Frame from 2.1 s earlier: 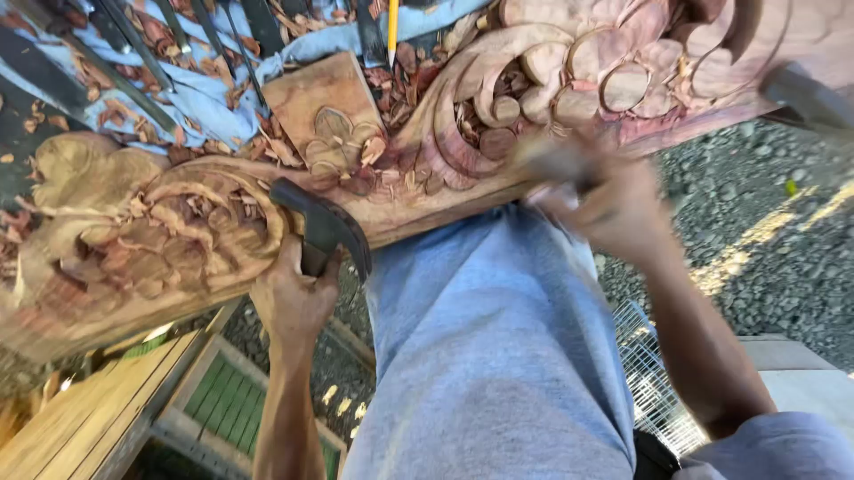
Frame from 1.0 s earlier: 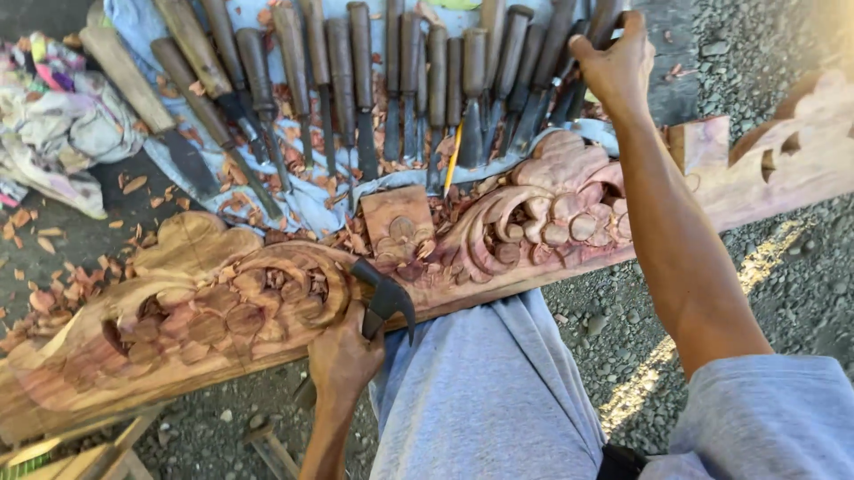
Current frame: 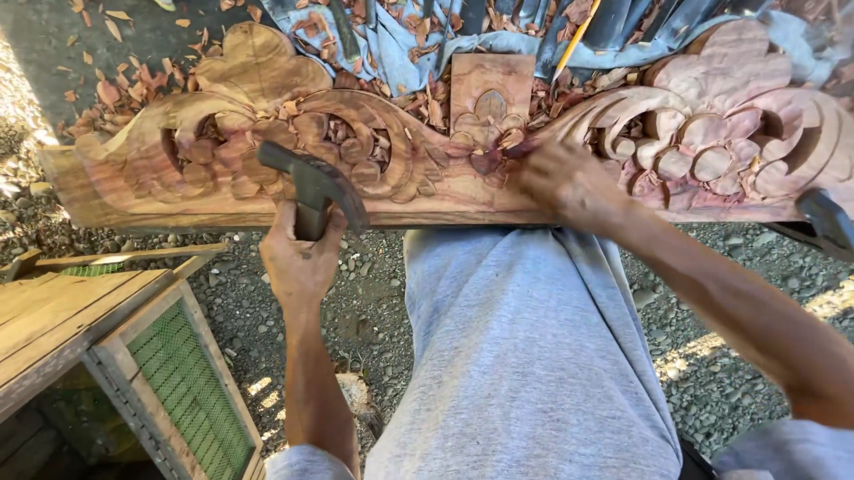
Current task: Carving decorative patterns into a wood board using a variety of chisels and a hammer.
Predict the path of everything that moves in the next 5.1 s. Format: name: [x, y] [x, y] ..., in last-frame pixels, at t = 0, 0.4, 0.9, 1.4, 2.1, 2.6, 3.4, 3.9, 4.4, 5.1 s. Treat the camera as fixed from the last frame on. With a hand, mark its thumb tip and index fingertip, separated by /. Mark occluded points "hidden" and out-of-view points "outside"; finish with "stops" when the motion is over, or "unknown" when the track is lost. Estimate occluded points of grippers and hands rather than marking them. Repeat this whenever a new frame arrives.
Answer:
claw hammer: [314, 197] [329, 198] [341, 201] [322, 189] stops
narrow chisel with dark handle: outside outside outside outside outside outside outside [720, 2] [597, 241] [524, 269]
left hand: [342, 215]/[321, 220] [347, 218]/[316, 205] [358, 222]/[328, 192] [632, 282]/[619, 245] [658, 214]/[663, 197] [568, 193]/[555, 152] [515, 171]/[495, 142] [521, 168]/[502, 138] [621, 257]/[613, 244] [574, 304]/[525, 266]
right hand: [545, 177]/[536, 184] [632, 66]/[662, 22] [644, 239]/[635, 213] [750, 228]/[751, 211] outside outside outside [736, 43]/[730, 18] [669, 241]/[640, 220] [788, 334]/[702, 264]

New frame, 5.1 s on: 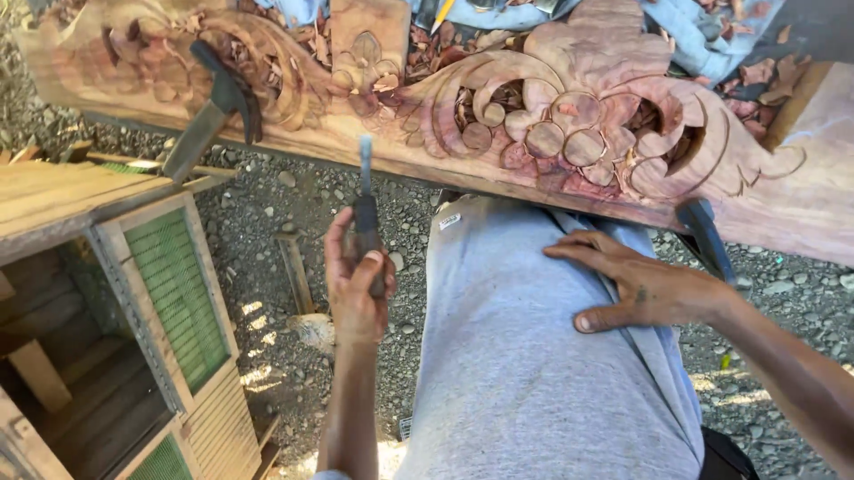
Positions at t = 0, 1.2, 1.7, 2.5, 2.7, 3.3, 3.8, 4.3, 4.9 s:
narrow chisel with dark handle: [367, 220] [464, 234] [462, 229] [466, 235] [466, 238] [469, 231] stops
left hand: [380, 255]/[350, 212] [464, 259]/[463, 255] [464, 260]/[461, 256] [447, 285]/[436, 297] [438, 290]/[433, 304] [447, 263]/[443, 281] [460, 258]/[461, 243] [467, 258]/[466, 257] [468, 255]/[466, 256]
right hand: [580, 333]/[544, 254] [445, 240]/[459, 236] [445, 233]/[454, 234] [450, 222]/[470, 229] [447, 226]/[466, 230] [448, 225]/[465, 228] [445, 243]/[444, 233] [449, 234]/[460, 237] [450, 236]/[457, 237]

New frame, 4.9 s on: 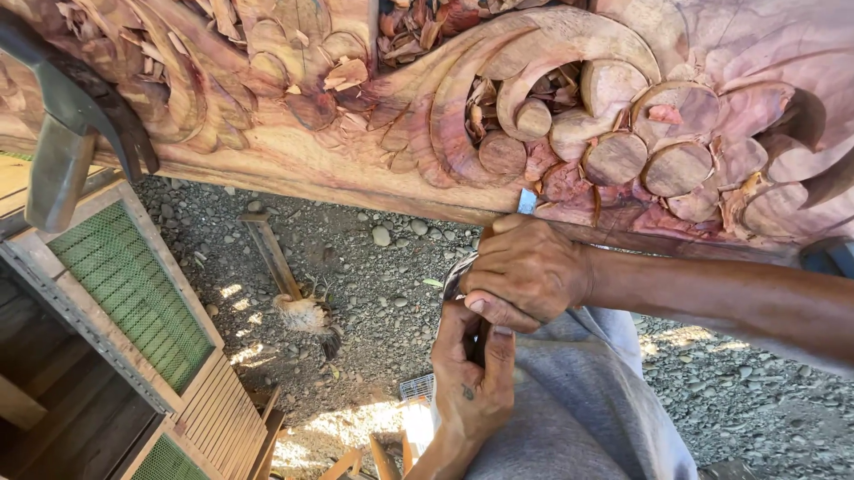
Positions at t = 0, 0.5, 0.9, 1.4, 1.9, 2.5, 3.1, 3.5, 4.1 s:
narrow chisel with dark handle: [498, 277] [493, 262] [493, 261] [492, 252] [482, 252] [495, 313] [488, 264] [488, 258] [495, 245]
left hand: [502, 324]/[496, 319] [488, 310]/[481, 306] [477, 310]/[469, 297] [437, 339]/[433, 352] [450, 315]/[440, 331] [487, 367]/[486, 322] [487, 314]/[484, 316] [486, 304]/[483, 305] [476, 288]/[474, 292]
right hand: [473, 301]/[481, 293] [470, 286]/[485, 284] [461, 269]/[475, 267] [461, 253]/[468, 252] [466, 236]/[464, 236] [463, 360]/[450, 303] [458, 289]/[483, 281] [460, 272]/[484, 270] [458, 259]/[468, 259]

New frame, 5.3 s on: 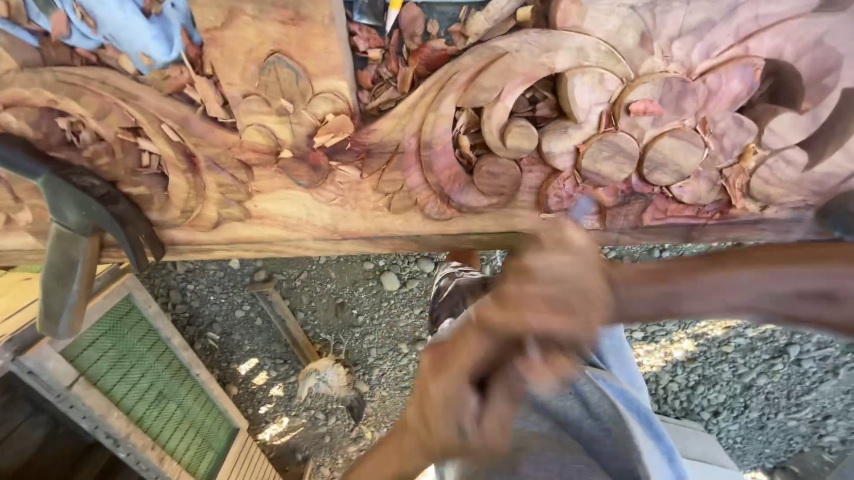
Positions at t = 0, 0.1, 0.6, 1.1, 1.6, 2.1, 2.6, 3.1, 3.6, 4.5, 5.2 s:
narrow chisel with dark handle: [527, 304] [548, 321] [499, 301] [501, 299] [498, 300] [500, 289] [513, 276] [515, 273] [513, 290] [569, 310] [506, 320]
left hand: [514, 340]/[516, 319] [526, 373]/[527, 346] [497, 350]/[501, 347] [502, 345]/[502, 347] [501, 340]/[502, 342] [504, 339]/[505, 342] [522, 324]/[518, 330] [529, 316]/[531, 304] [523, 413]/[529, 411] [585, 376]/[539, 354] [521, 352]/[505, 312]
right hand: [522, 360]/[481, 302] [535, 401]/[488, 324] [471, 348]/[489, 320] [473, 338]/[489, 317] [472, 326]/[490, 309] [472, 328]/[488, 311] [489, 313]/[511, 299] [483, 307]/[512, 293] [476, 296]/[515, 280] [548, 351]/[531, 311] [521, 299]/[493, 259]

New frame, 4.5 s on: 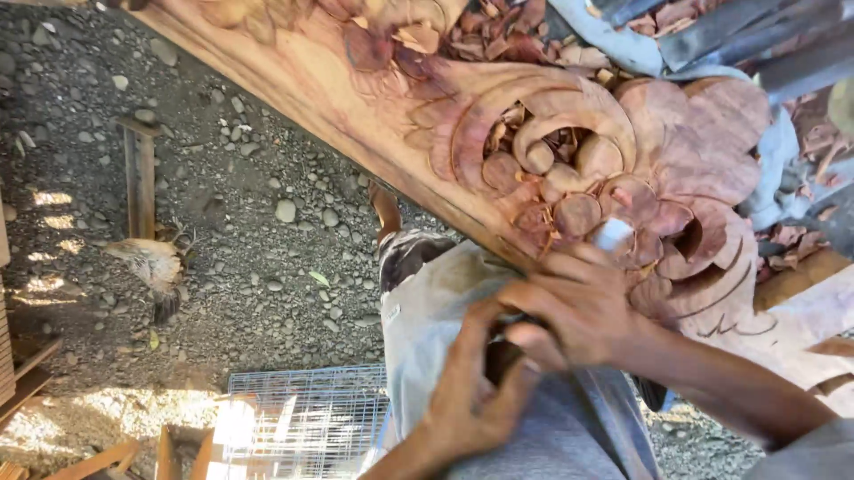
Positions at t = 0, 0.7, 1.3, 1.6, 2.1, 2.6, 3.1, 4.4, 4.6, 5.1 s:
narrow chisel with dark handle: [550, 304] [468, 296] [499, 274] [507, 260] [501, 269] [525, 286] [492, 257] [524, 326] [496, 280] [502, 263]
left hand: [533, 364]/[507, 330] [472, 328]/[467, 290] [488, 311]/[483, 299] [495, 304]/[491, 296] [484, 311]/[482, 289] [490, 310]/[495, 298] [474, 296]/[471, 289] [492, 334]/[495, 319] [481, 326]/[481, 295] [486, 308]/[488, 299]
right hand: [510, 332]/[511, 293] [527, 274]/[515, 231] [469, 300]/[460, 279] [471, 289]/[465, 271] [470, 300]/[462, 268] [502, 320]/[476, 260] [465, 289]/[456, 253] [504, 362]/[484, 291] [474, 321]/[458, 267] [476, 319]/[471, 266]

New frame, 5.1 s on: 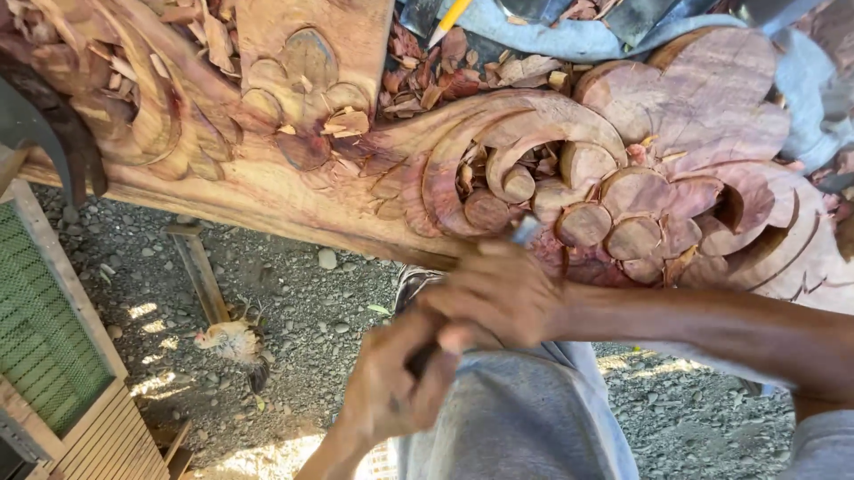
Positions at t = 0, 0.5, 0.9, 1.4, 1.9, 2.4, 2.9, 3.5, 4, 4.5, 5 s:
narrow chisel with dark handle: [467, 300] [469, 315] [463, 301] [494, 293] [460, 302] [464, 287] [470, 291] [491, 292] [472, 294] [466, 288] [478, 292]
left hand: [459, 351]/[461, 341] [464, 354]/[457, 346] [446, 333]/[450, 313] [492, 364]/[499, 323] [472, 353]/[474, 343] [479, 332]/[478, 318] [489, 331]/[488, 319] [507, 346]/[498, 329] [496, 339]/[495, 329] [488, 335]/[485, 318] [491, 339]/[492, 332]
right hand: [451, 365]/[438, 309] [441, 348]/[452, 320] [443, 339]/[433, 290] [472, 370]/[449, 304] [431, 352]/[450, 323] [429, 325]/[456, 306] [434, 332]/[460, 314] [500, 380]/[479, 333] [441, 345]/[467, 320] [430, 331]/[463, 308] [450, 337]/[469, 311]

